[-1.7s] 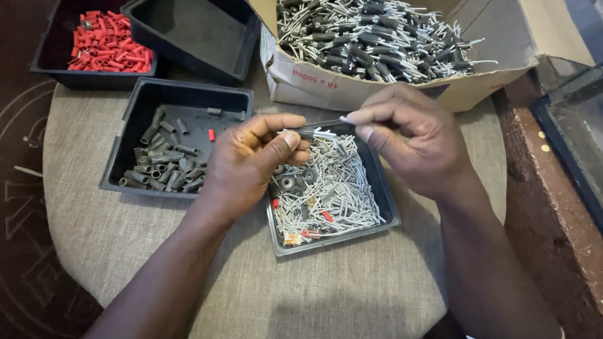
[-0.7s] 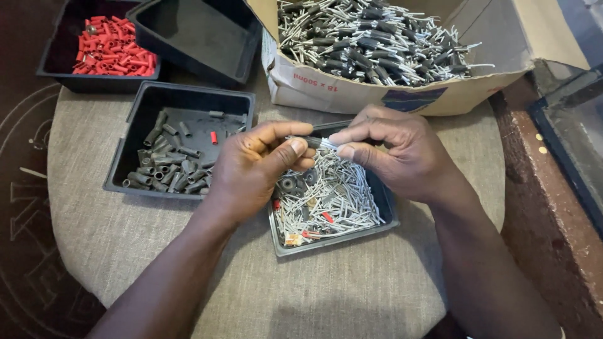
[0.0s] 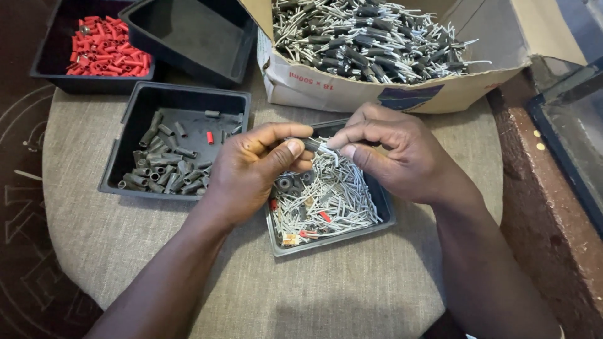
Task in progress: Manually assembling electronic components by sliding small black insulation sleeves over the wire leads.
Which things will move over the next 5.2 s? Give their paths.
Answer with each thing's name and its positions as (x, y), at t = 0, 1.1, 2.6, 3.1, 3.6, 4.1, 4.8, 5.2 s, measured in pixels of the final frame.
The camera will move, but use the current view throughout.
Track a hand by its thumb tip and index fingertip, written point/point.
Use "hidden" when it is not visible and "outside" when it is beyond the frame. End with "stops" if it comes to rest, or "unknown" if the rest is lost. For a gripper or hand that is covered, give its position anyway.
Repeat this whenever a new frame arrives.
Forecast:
black sleeve with bundle of silver wire leads: (312, 145) (314, 150) (310, 146) (311, 148) (311, 147) (311, 148) (324, 115) (352, 10)
left hand: (299, 147)/(310, 131) (301, 152)/(314, 139) (298, 149)/(311, 133) (301, 153)/(314, 137) (301, 150)/(312, 137) (301, 153)/(314, 141) (291, 150)/(285, 110) (200, 95)/(200, 65)
right hand: (344, 150)/(329, 144) (339, 160)/(339, 152) (338, 144)/(322, 138) (332, 144)/(323, 139) (331, 147)/(320, 140) (327, 147)/(326, 146) (340, 124)/(336, 113) (361, 12)/(359, 5)

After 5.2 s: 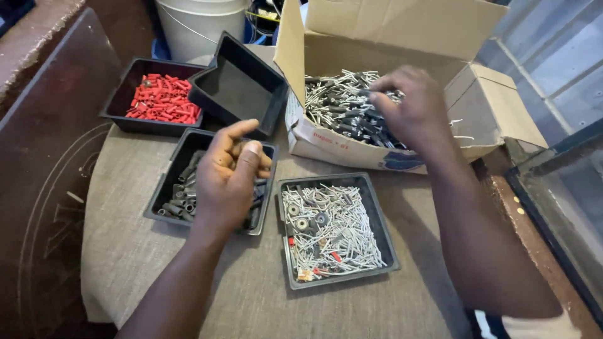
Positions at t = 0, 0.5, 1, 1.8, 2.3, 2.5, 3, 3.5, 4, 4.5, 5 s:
small black insulation sleeve: hidden hidden hidden (257, 177) (332, 161) (333, 171) (332, 170) (334, 173) (325, 167) stops
left hand: (252, 146)/(255, 124) (205, 148)/(212, 137) (205, 192)/(227, 188) (254, 184)/(264, 172) (334, 173)/(342, 159) (334, 181)/(340, 166) (330, 182)/(338, 163) (332, 182)/(339, 165) (324, 175)/(331, 159) stops
right hand: (374, 96)/(373, 91) (342, 153)/(341, 153) (343, 204)/(340, 194) (350, 196)/(343, 186) (367, 214)/(365, 216) (364, 228)/(368, 233) (348, 237)/(362, 243) (351, 240)/(360, 237) (366, 222)/(374, 228) (342, 225)/(338, 216) (343, 224)/(337, 217)

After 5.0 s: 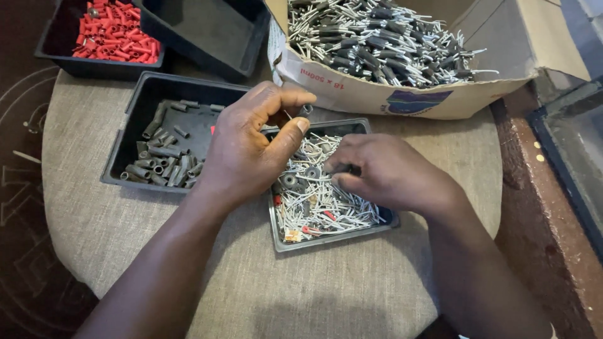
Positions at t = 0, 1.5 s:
right hand: (334, 179)/(327, 172) (325, 189)/(324, 191)

